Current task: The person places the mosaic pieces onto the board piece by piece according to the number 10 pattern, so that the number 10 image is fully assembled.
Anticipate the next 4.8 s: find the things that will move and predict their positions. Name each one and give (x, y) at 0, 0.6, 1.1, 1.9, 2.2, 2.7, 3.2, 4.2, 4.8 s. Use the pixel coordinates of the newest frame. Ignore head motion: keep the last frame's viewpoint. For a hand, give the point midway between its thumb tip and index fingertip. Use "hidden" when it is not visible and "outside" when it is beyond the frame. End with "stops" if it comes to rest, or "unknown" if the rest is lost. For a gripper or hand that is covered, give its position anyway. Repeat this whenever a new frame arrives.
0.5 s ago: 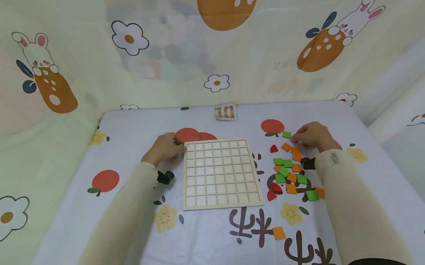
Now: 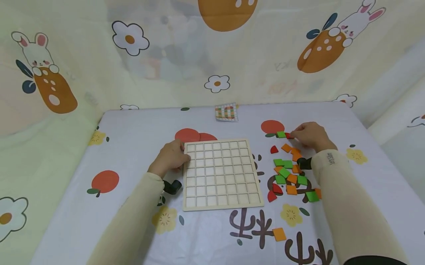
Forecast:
red quarter-circle tile: (290, 136) (289, 138) (270, 137) (242, 149) (240, 152) stops
right hand: (299, 137) (294, 136) (275, 134) (251, 147) (250, 149) (248, 150) (248, 149) (274, 207) (281, 231)

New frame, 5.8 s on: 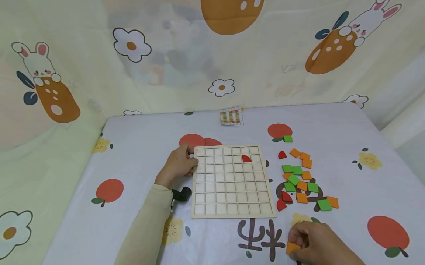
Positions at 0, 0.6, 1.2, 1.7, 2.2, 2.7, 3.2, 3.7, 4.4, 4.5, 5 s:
orange square tile: (292, 248) (272, 221) (254, 168) (244, 154) (239, 155) (238, 157) stops
right hand: (293, 245) (277, 213) (261, 165) (250, 150) (246, 151) (245, 152) (245, 153) (245, 154) (272, 148) (279, 149) (284, 154)

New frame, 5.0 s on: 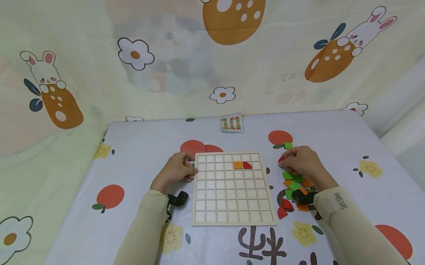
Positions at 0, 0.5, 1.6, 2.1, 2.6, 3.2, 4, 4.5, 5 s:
red quarter-circle tile: (282, 160) (279, 159) (261, 160) (240, 159) (233, 161) (230, 164) stops
right hand: (284, 160) (283, 160) (265, 156) (246, 155) (239, 156) (236, 159) (236, 159) (236, 160) (257, 145)

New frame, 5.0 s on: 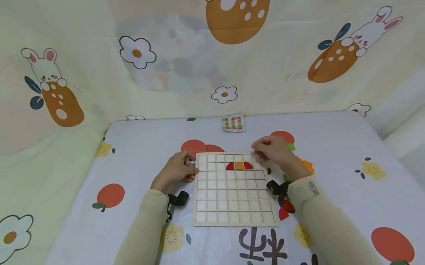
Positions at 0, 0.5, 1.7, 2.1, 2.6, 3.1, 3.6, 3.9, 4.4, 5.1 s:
green square tile: (291, 146) (289, 147) (266, 160) (256, 167) (252, 170) (250, 173) stops
right hand: (259, 146) (292, 144) (272, 155) (263, 162) (259, 165) (257, 167) (257, 167) (258, 168) (263, 167) (303, 175)

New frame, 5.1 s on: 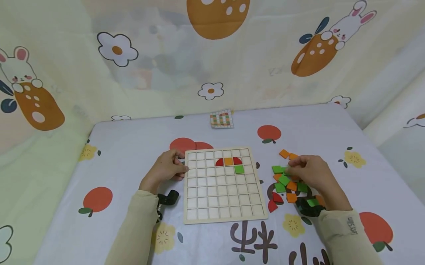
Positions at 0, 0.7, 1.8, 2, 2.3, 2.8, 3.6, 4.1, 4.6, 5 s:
green square tile: (285, 170) (285, 167) (230, 168) (226, 168) (222, 168) stops
right hand: (290, 167) (291, 166) (238, 163) (234, 162) (230, 163) (229, 164) (231, 163) (275, 148) (284, 153) (281, 153)

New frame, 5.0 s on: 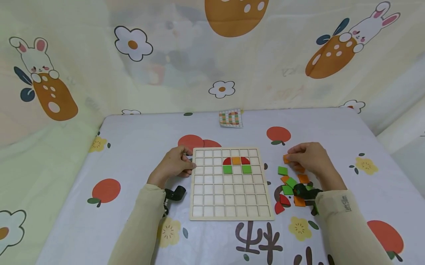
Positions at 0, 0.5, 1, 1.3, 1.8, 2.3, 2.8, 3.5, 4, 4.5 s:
orange square tile: (288, 158) (261, 170) (250, 177) stops
right hand: (290, 155) (268, 166) (258, 172) (258, 172) (256, 173) (256, 173) (267, 166) (308, 159) (307, 162) (304, 155)

